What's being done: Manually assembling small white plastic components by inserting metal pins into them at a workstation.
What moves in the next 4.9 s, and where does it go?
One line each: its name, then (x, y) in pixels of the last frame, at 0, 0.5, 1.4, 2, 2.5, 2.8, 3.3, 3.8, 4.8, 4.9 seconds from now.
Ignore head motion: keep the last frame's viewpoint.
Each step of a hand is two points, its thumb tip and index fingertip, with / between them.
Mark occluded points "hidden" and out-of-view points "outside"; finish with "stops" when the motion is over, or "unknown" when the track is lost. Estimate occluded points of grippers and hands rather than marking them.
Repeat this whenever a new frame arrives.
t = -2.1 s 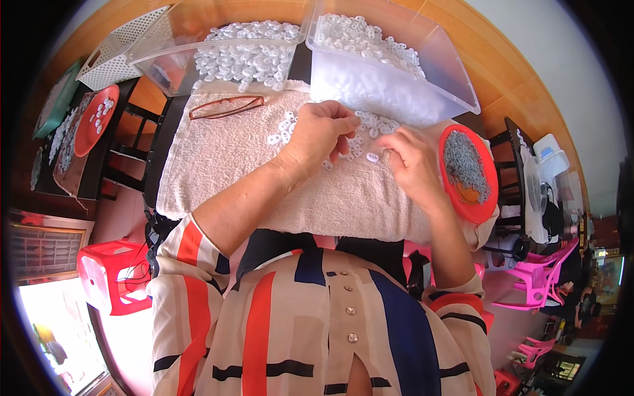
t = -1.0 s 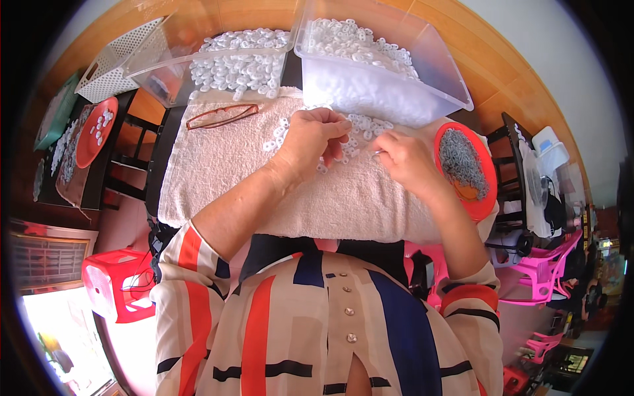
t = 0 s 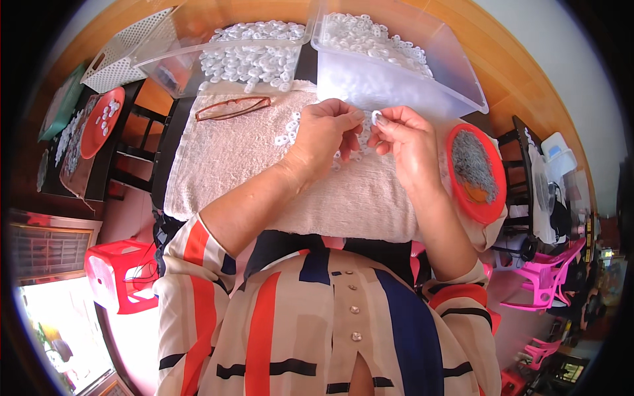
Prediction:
white oval plastic cap: (376, 117) (372, 120) (378, 131) (366, 105) hidden hidden hidden hidden hidden hidden
left hand: (362, 112)/(360, 120) (367, 119)/(363, 125) (384, 136)/(387, 130) (360, 104)/(360, 99) (234, 8)/outside (325, 96)/(332, 90) (343, 144)/(346, 137) (335, 137)/(341, 131) (379, 129)/(382, 129) (380, 131)/(382, 132)
right hand: (383, 119)/(378, 118) (379, 119)/(374, 119) (385, 129)/(377, 136) (392, 115)/(377, 120) (420, 144)/(413, 136) (439, 152)/(435, 146) (443, 169)/(439, 165) (440, 161)/(440, 160) (394, 133)/(392, 135) (392, 135)/(391, 135)

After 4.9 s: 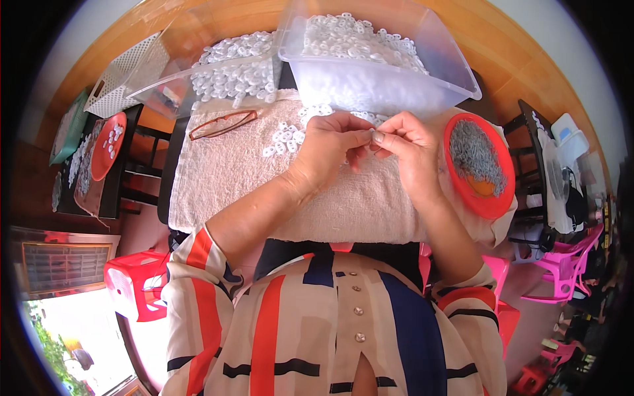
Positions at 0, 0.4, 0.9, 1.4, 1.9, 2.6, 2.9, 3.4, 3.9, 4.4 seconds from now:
small white plastic base: (372, 131) (369, 129) (373, 132) (373, 137) (370, 132) (367, 138) (364, 140) (314, 85) (344, 109) (356, 115)
left hand: (367, 131)/(371, 132) (363, 128)/(364, 132) (370, 133)/(369, 137) (373, 141)/(371, 144) (369, 132)/(367, 138) (367, 140)/(365, 145) (364, 139)/(363, 143) (310, 86)/(314, 90) (342, 106)/(342, 112) (353, 115)/(353, 121)
right hand: (379, 133)/(379, 134) (380, 135)/(379, 129) (385, 133)/(380, 125) (380, 139)/(379, 131) (384, 131)/(384, 129) (375, 138)/(375, 143) (372, 138)/(372, 145) (392, 128)/(388, 123) (383, 131)/(379, 127) (381, 138)/(385, 131)

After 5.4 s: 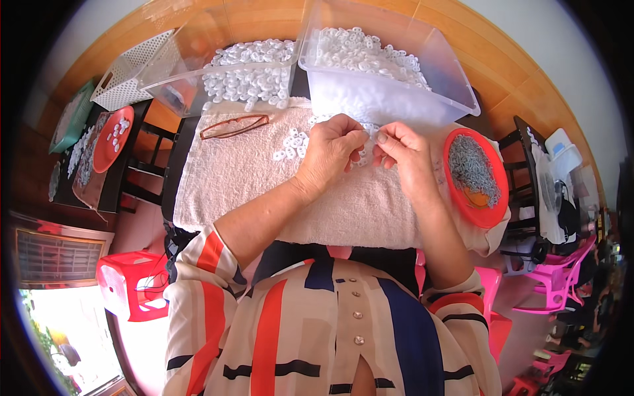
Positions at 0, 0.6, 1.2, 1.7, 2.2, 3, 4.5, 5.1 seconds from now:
small white plastic base: (368, 134) (374, 143) (373, 147) hidden hidden hidden hidden hidden
left hand: (365, 134)/(364, 139) (381, 150)/(387, 137) (379, 152)/(379, 145) (298, 81)/(298, 81) (255, 44)/(251, 34) (356, 140)/(352, 136) (357, 118)/(357, 124) (361, 126)/(365, 132)
right hand: (380, 133)/(375, 139) (387, 139)/(378, 145) (382, 145)/(377, 153) (416, 140)/(415, 140) (440, 163)/(435, 157) (421, 164)/(418, 161) (363, 127)/(369, 128) (371, 126)/(375, 124)

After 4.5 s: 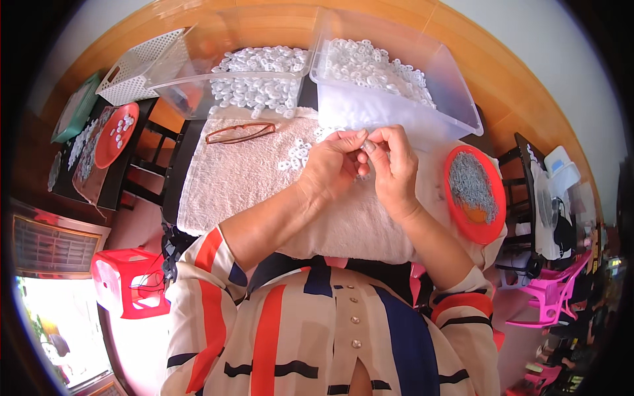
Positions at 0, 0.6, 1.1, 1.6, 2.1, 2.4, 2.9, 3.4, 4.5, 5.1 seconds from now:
left hand: (362, 131)/(362, 137) (365, 139)/(369, 145) (360, 143)/(362, 143) (368, 146)/(369, 150) (352, 140)/(356, 141) (363, 138)/(366, 140) (368, 139)/(369, 141) (371, 143)/(370, 144) (368, 143)/(366, 146) (364, 149)/(363, 154)
right hand: (368, 141)/(373, 142) (376, 140)/(379, 139) (371, 142)/(370, 139) (374, 142)/(378, 137) (362, 143)/(361, 137) (387, 144)/(387, 142) (383, 142)/(384, 144) (383, 144)/(384, 147) (382, 145)/(383, 146) (372, 148)/(371, 151)

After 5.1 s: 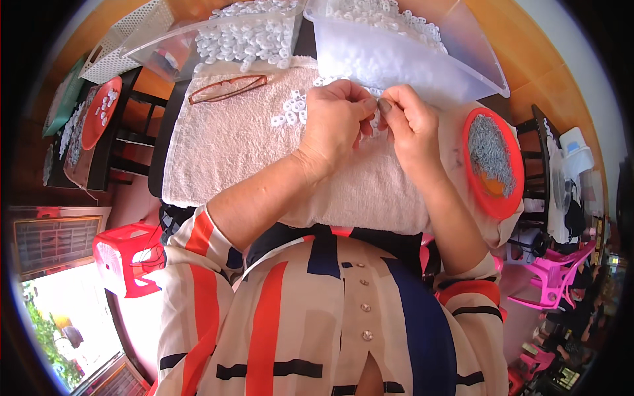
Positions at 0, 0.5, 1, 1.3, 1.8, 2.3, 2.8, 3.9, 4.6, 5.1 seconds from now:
small white plastic base: (376, 102) (318, 34) (309, 28) (317, 33) (346, 57) hidden hidden hidden hidden hidden
white oval plastic cap: hidden hidden hidden hidden hidden (402, 133) (409, 110) (389, 100) stops
left hand: (373, 103)/(371, 109) (309, 30)/(311, 36) (300, 28)/(303, 33) (310, 32)/(311, 37) (341, 53)/(340, 59) (372, 86)/(369, 91) (383, 97)/(381, 101) (378, 99)/(374, 102) stops
right hand: (382, 102)/(381, 106) (384, 102)/(382, 97) (369, 102)/(359, 92) (365, 99)/(359, 91) (372, 101)/(369, 93) (421, 127)/(419, 122) (408, 113)/(407, 111) (397, 99)/(392, 98) stops

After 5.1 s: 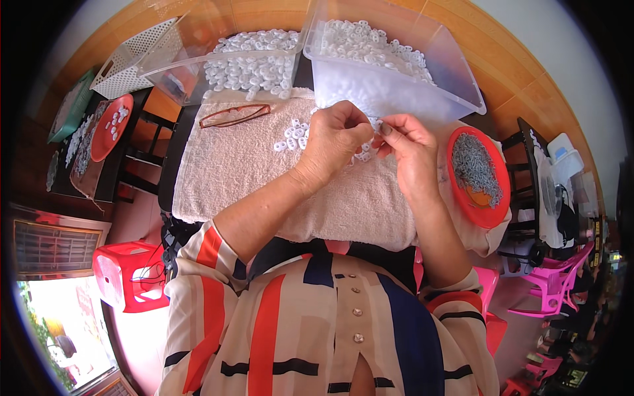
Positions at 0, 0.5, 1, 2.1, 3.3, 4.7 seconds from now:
left hand: (368, 128)/(366, 129) (367, 123)/(365, 126) (368, 122)/(366, 125) (374, 122)/(369, 125) (375, 123)/(372, 126) (377, 140)/(383, 135)

